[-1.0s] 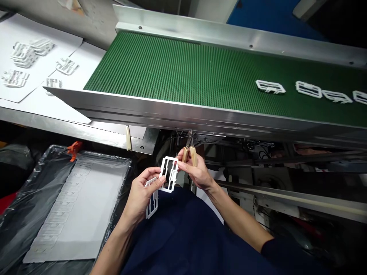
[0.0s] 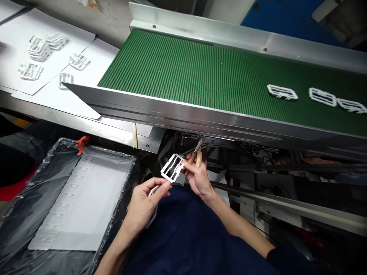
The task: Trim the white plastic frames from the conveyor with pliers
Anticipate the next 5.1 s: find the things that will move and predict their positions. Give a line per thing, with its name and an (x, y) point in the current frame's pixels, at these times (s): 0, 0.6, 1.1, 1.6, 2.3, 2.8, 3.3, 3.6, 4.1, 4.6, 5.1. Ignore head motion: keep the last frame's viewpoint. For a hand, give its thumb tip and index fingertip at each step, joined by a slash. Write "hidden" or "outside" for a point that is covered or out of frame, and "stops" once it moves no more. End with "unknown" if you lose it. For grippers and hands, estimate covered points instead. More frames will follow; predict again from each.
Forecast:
pliers with cream handles: (197, 153) (199, 155) (200, 154) (201, 156) (199, 163) (202, 179) (205, 197) (187, 195) (197, 215) (198, 213) (197, 209)
white plastic frame: (173, 168) (172, 167) (174, 167) (175, 165) (185, 173) (188, 191) (192, 213) (175, 220) (177, 220) (178, 220) (178, 216)
white plastic frame: (153, 202) (152, 189) (151, 183) (152, 179) hidden hidden hidden (165, 203) (167, 198) (171, 197) (171, 195)
left hand: (169, 183)/(169, 184) (165, 180)/(165, 187) (165, 175)/(165, 180) (163, 172)/(163, 178) unknown
right hand: (184, 162)/(188, 158) (185, 162)/(189, 158) (185, 162)/(190, 158) (187, 161)/(191, 158) (190, 157)/(190, 155) unknown

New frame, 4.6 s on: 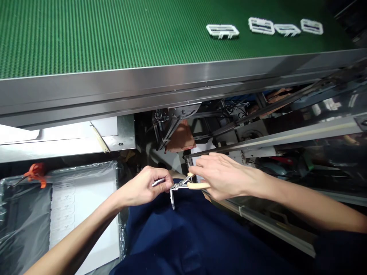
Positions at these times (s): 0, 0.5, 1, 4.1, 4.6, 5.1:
pliers with cream handles: (190, 183) (188, 180) (192, 167) (96, 121) stops
white plastic frame: (172, 198) (171, 195) (168, 184) hidden hidden hidden
white plastic frame: (158, 182) (157, 179) (154, 194) hidden hidden hidden
left hand: (172, 183)/(171, 190) (172, 179)/(169, 186) (168, 169)/(173, 167) (24, 219)/(26, 217) (88, 185)/(83, 187) (89, 185)/(85, 187)
right hand: (209, 182)/(199, 178) (207, 178)/(198, 178) (198, 170)/(193, 164) (96, 125)/(99, 114) (97, 125)/(102, 117) (96, 125)/(101, 117)

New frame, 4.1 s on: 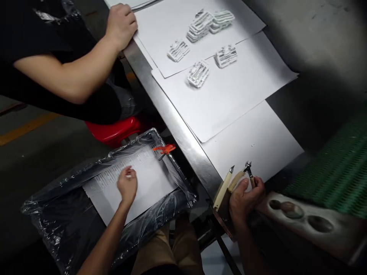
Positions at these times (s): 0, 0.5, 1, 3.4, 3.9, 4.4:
left hand: (133, 166)/(134, 163) (163, 169)/(159, 165) (162, 167)/(159, 164) unknown

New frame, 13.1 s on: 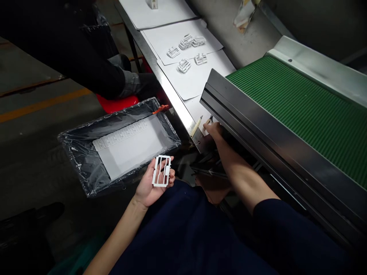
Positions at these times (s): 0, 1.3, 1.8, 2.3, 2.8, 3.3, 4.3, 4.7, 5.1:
pliers with cream handles: hidden (202, 163) (201, 171) (201, 185) (208, 184) (209, 183) (218, 187) (219, 183) (216, 183)
white plastic frame: (162, 171) (185, 171) (186, 182) (186, 187) (188, 190) (190, 189) (190, 185) (188, 182) (187, 185)
left hand: (157, 160)/(174, 158) (184, 157)/(187, 157) (189, 169)/(186, 172) (189, 176)/(187, 179) (192, 176)/(188, 180) (197, 176)/(191, 179) (195, 170)/(202, 174) (198, 164)/(207, 174) (198, 167)/(207, 179)

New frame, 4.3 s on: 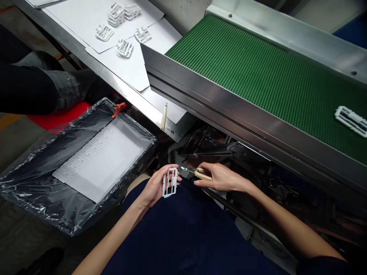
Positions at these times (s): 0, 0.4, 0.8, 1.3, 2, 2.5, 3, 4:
pliers with cream handles: (196, 173) (195, 171) (192, 172) (192, 172) (194, 165) outside outside (186, 160)
white plastic frame: (170, 183) (165, 182) (164, 186) (164, 186) (179, 169) (176, 173) (172, 179) (155, 168)
white plastic frame: (352, 121) (352, 121) (352, 121) (352, 121) (352, 121) (362, 112) outside (173, 179)
left hand: (169, 167)/(178, 167) (167, 161)/(182, 166) (168, 164)/(182, 171) (169, 165)/(182, 172) (185, 172)/(188, 168) unknown
right hand: (197, 184)/(200, 174) (196, 182)/(196, 167) (194, 183)/(197, 170) (194, 182)/(198, 174) (192, 175)/(195, 169) outside outside (176, 176)/(178, 168)

